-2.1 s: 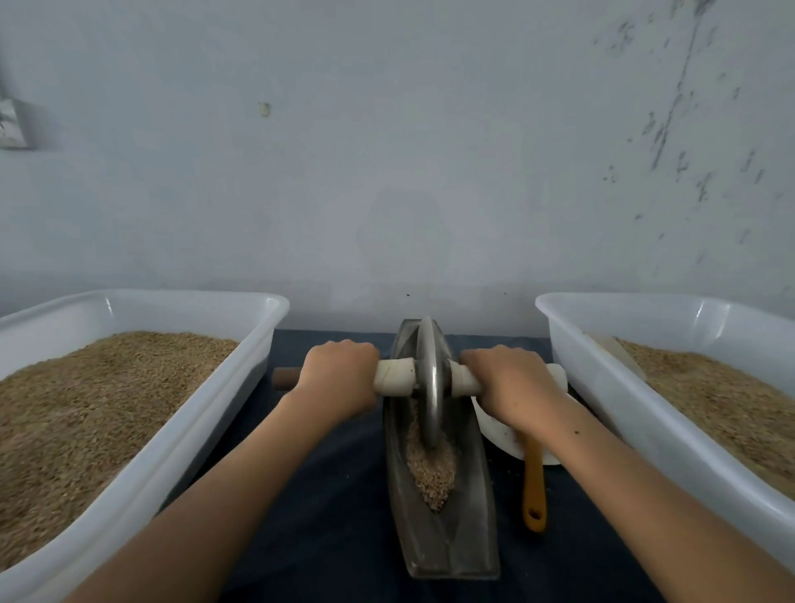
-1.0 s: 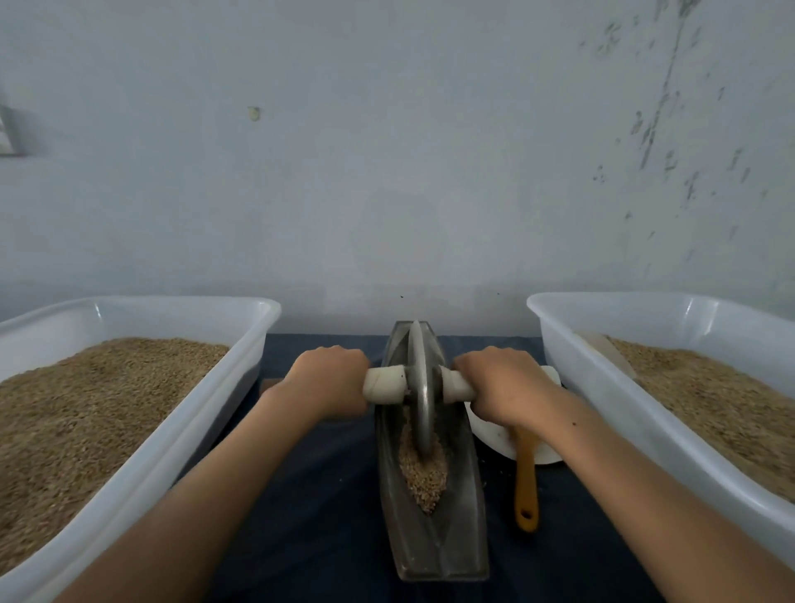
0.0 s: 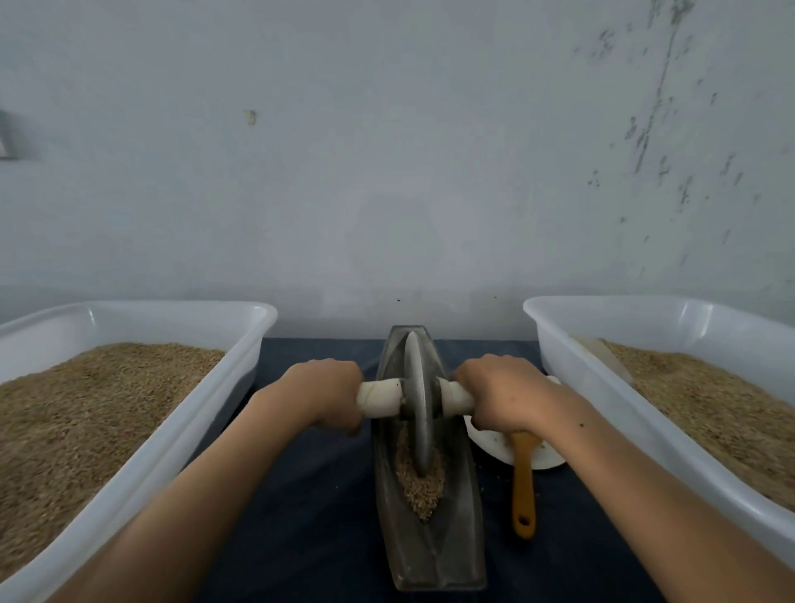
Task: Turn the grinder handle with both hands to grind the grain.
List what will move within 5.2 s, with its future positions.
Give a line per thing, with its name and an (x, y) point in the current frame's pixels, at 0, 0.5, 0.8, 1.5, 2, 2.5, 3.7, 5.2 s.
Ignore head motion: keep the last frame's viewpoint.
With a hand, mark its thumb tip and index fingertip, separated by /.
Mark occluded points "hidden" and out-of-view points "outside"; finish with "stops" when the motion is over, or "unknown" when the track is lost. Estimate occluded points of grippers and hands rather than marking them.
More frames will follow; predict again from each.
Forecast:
left hand: (353, 423)/(353, 393) (353, 409)/(354, 382) (349, 419)/(351, 390) (353, 425)/(358, 393) (363, 393)/(364, 370) (362, 396)/(362, 373) (358, 409)/(362, 385) (363, 409)/(363, 383)
right hand: (476, 404)/(462, 394) (475, 407)/(465, 389) (479, 411)/(470, 395) (481, 428)/(468, 407) (487, 406)/(460, 375) (472, 396)/(449, 370) (476, 413)/(461, 399) (473, 405)/(451, 390)

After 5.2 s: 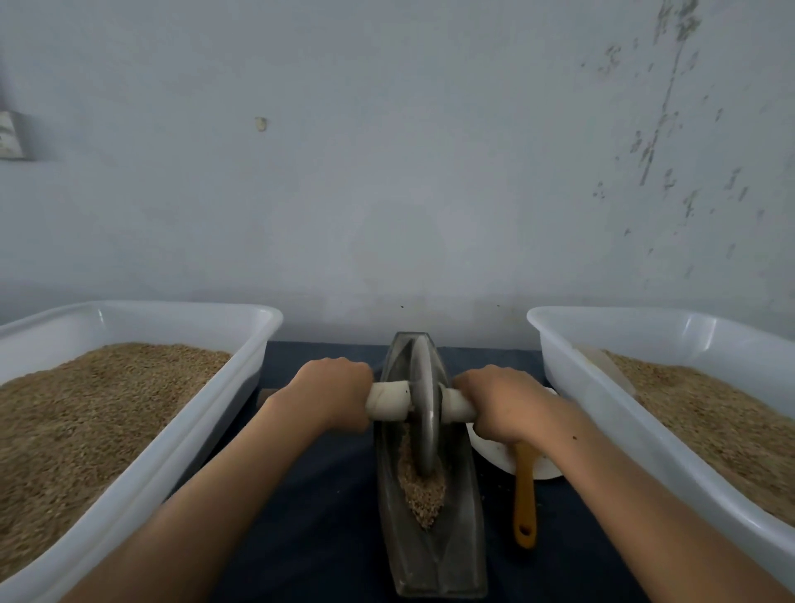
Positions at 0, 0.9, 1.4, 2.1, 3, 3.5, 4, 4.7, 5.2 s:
metal grinding wheel with white handles: (425, 402) (427, 404) (423, 391) (425, 387) (424, 399) (424, 385) (425, 403) (424, 408) (425, 389)
left hand: (366, 414)/(366, 389) (366, 417)/(358, 397) (373, 400)/(370, 380) (375, 384)/(372, 366) (363, 404)/(366, 383) (371, 381)/(372, 365) (361, 421)/(364, 397) (361, 431)/(362, 406) (367, 389)/(368, 374)
right hand: (476, 413)/(454, 398) (472, 419)/(456, 404) (465, 392)/(449, 377) (468, 388)/(452, 374) (480, 406)/(460, 394) (471, 389)/(458, 380) (483, 416)/(461, 403) (486, 422)/(466, 410) (475, 393)/(461, 384)

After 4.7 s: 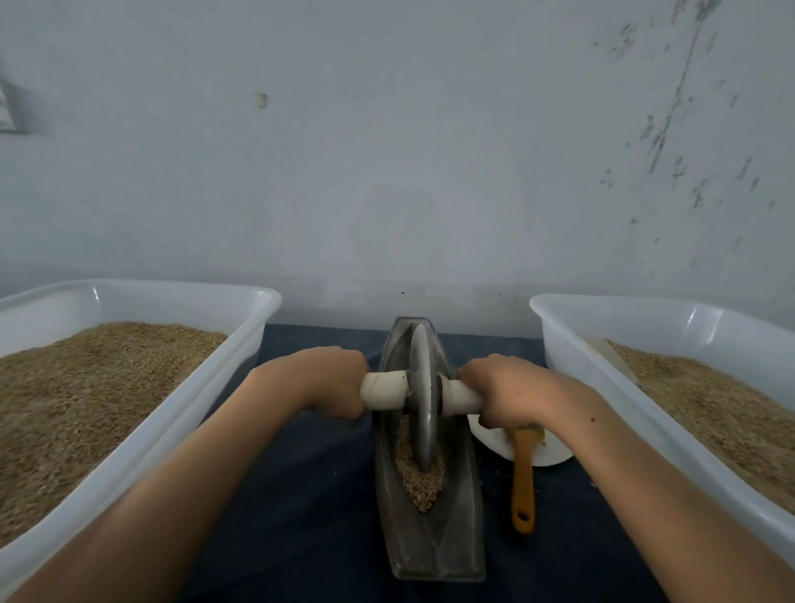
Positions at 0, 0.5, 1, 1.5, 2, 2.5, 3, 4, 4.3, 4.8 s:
metal grinding wheel with white handles: (424, 393) (425, 374) (425, 376) (419, 388) (425, 377) (424, 377) (423, 390) (420, 371) (427, 379) (424, 369)
left hand: (359, 415)/(360, 390) (366, 373)/(367, 358) (363, 377)/(365, 360) (357, 411)/(363, 387) (368, 377)/(370, 360) (367, 372)/(371, 355) (357, 411)/(360, 383) (364, 373)/(363, 356) (363, 383)/(364, 366) (367, 363)/(366, 347)
right hand: (486, 408)/(465, 396) (475, 379)/(461, 369) (470, 380)/(456, 371) (481, 401)/(460, 383) (472, 387)/(457, 377) (475, 392)/(457, 380) (480, 412)/(455, 389) (473, 373)/(457, 361) (478, 393)/(460, 381) (471, 371)/(458, 364)

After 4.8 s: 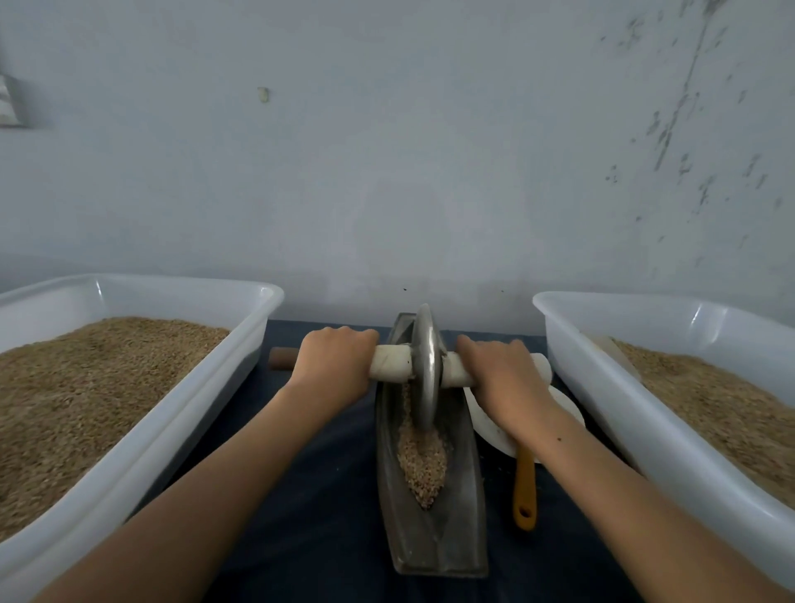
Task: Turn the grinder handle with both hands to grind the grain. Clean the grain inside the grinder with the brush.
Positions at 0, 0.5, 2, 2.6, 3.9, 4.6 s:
metal grinding wheel with white handles: (426, 366) (426, 383) (430, 385) (422, 377) (400, 321) (383, 321)
brush with orange handle: (524, 465) (524, 465) (524, 465) (524, 465) (516, 439) (459, 397)
left hand: (369, 359)/(368, 343) (359, 402)/(361, 373) (361, 403)/(361, 372) (362, 396)/(363, 374) (369, 383)/(362, 379) (364, 380)/(356, 365)
right hand: (474, 367)/(460, 361) (481, 397)/(459, 385) (482, 402)/(457, 388) (476, 384)/(459, 371) (551, 486)/(506, 446) (452, 352)/(455, 371)

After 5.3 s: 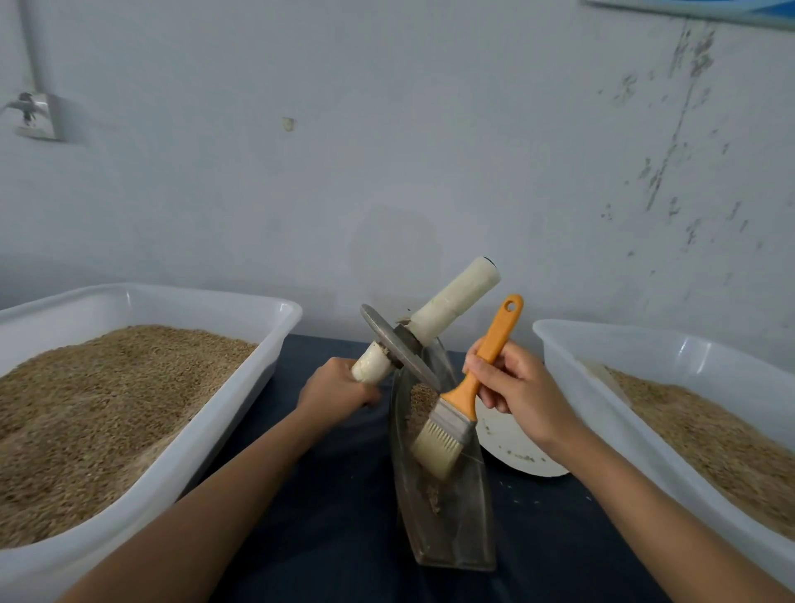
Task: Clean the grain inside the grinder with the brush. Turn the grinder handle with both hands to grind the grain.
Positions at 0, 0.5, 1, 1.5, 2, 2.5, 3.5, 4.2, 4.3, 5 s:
metal grinding wheel with white handles: (402, 346) (395, 340) (407, 350) (398, 343) (393, 341) (378, 328) (383, 332) (380, 329) (387, 333) (416, 367)
brush with orange handle: (467, 389) (460, 394) (461, 399) (441, 361) (462, 370) (454, 379) (549, 364) (534, 471) (536, 477) (540, 474)
left hand: (377, 399)/(372, 383) (374, 397)/(368, 381) (379, 403)/(376, 387) (374, 397)/(369, 383) (372, 396)/(368, 384) (365, 387)/(358, 379) (368, 391)/(362, 376) (365, 390)/(357, 379) (369, 392)/(361, 378) (381, 410)/(380, 404)
right hand: (466, 355)/(463, 371) (453, 369)/(452, 382) (458, 370)/(457, 384) (436, 358)/(432, 360) (463, 354)/(459, 370) (451, 373)/(443, 380) (552, 344)/(548, 372) (547, 500)/(504, 452) (531, 465)/(496, 425) (475, 341)/(452, 323)

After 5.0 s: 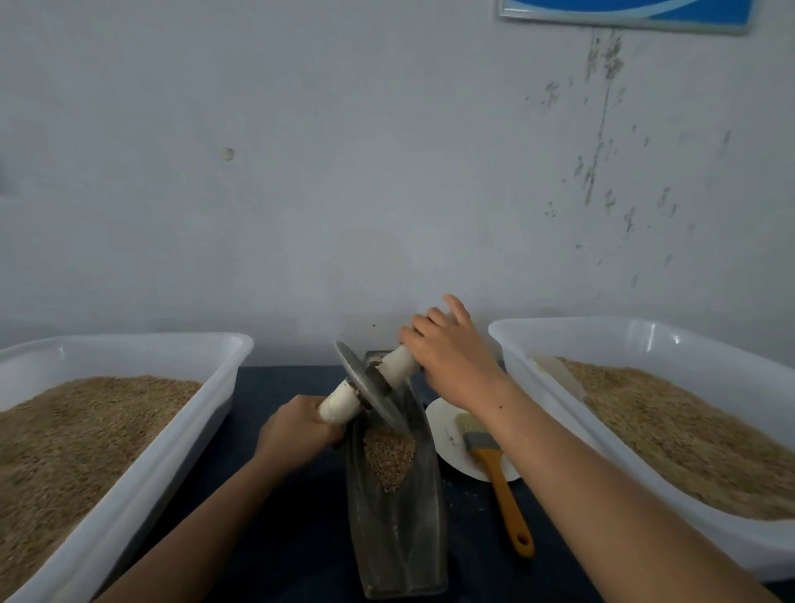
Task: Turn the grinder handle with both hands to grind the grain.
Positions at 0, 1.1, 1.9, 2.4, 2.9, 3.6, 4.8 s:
metal grinding wheel with white handles: (371, 385) (391, 410) (388, 420) (390, 400) (390, 408) stops
left hand: (341, 435)/(339, 429) (338, 416)/(340, 397) (328, 447)/(336, 416) (341, 400)/(339, 384) (330, 423)/(332, 398) (330, 437)/(328, 410) (329, 438)/(331, 410)
right hand: (427, 352)/(403, 337) (443, 412)/(415, 385) (440, 420)/(413, 397) (438, 397)/(419, 382) (440, 403)/(425, 397) (439, 407)/(415, 396) (440, 416)/(417, 403)

